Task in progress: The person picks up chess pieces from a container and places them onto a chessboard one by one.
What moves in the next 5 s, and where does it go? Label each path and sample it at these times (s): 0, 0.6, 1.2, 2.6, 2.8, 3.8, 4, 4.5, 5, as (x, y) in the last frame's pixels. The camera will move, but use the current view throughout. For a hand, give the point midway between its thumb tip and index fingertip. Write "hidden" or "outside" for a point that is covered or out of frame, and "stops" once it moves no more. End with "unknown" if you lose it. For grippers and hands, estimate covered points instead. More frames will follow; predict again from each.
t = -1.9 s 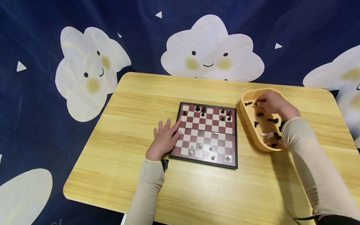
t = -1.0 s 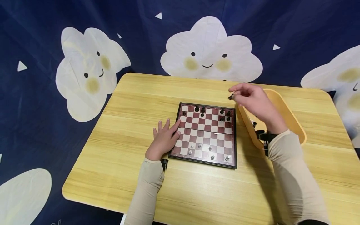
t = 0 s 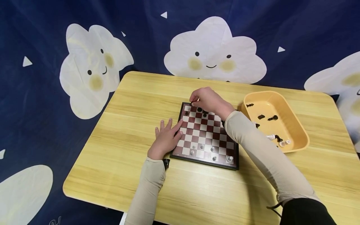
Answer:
black chess knight: (261, 117) (261, 117) (261, 117) (261, 117) (261, 117) (260, 114) (256, 108) (258, 110) (256, 93)
right hand: (191, 103) (187, 106) (186, 106) (275, 106) (279, 114) (264, 117) (263, 113) (257, 112) (255, 93)

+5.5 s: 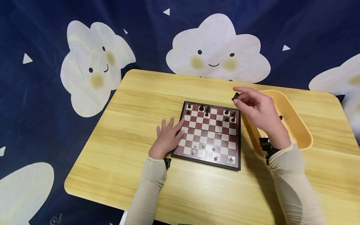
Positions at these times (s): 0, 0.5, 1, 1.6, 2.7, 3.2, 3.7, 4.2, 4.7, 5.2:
black chess knight: (236, 96) (215, 101) (202, 101) (198, 100) (196, 105) stops
right hand: (234, 95) (214, 100) (201, 98) (197, 97) (194, 105) (194, 106) (194, 107) (202, 94) (273, 100) (306, 110)

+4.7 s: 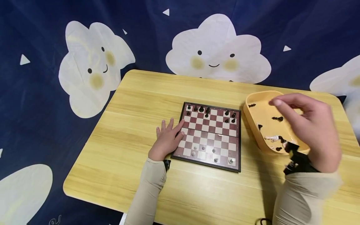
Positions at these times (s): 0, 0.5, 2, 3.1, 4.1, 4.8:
black chess pawn: (278, 149) (278, 149) (278, 149) (278, 149) (278, 149) (272, 144)
white chess piece: (288, 144) (288, 144) (288, 144) (279, 126) (280, 121) (280, 121)
right hand: (273, 102) (307, 113) (286, 124) (284, 117) unknown

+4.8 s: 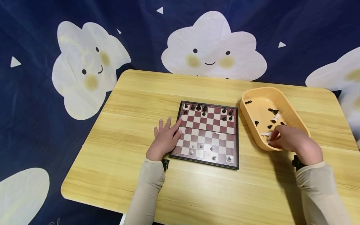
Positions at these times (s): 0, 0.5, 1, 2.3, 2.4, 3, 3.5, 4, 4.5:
black chess pawn: (269, 141) (267, 137) (266, 133) (264, 131) (265, 134) (264, 134) (265, 131) (265, 124) (264, 125)
tall white chess piece: (266, 134) (264, 131) (261, 128) stops
right hand: (272, 143) (269, 139) (264, 134) (266, 132) (266, 132) (264, 133) (266, 130) (267, 125) (266, 126)

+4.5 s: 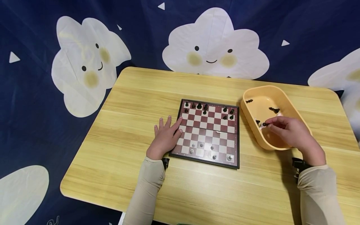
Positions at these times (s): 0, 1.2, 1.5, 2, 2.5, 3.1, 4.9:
tall white chess piece: (262, 126) (262, 126) (262, 126) (262, 126) (263, 128) (264, 130) (269, 139)
right hand: (268, 125) (265, 130) (266, 130) (267, 129) (259, 128) (264, 129) unknown

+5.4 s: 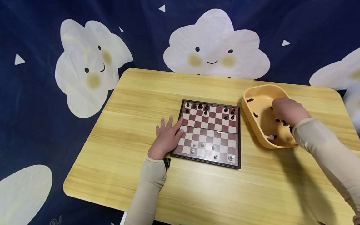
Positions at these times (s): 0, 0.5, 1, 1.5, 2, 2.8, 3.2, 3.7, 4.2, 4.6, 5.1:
black chess bishop: (272, 108) (272, 108) (260, 104) (247, 104) (247, 98) (228, 95) (224, 103) (220, 107) (220, 108) (220, 109) (221, 104)
right hand: (280, 114) (275, 114) (261, 111) (245, 110) (242, 99) (230, 97) (224, 100) (222, 105) (221, 106) (221, 106) (222, 103)

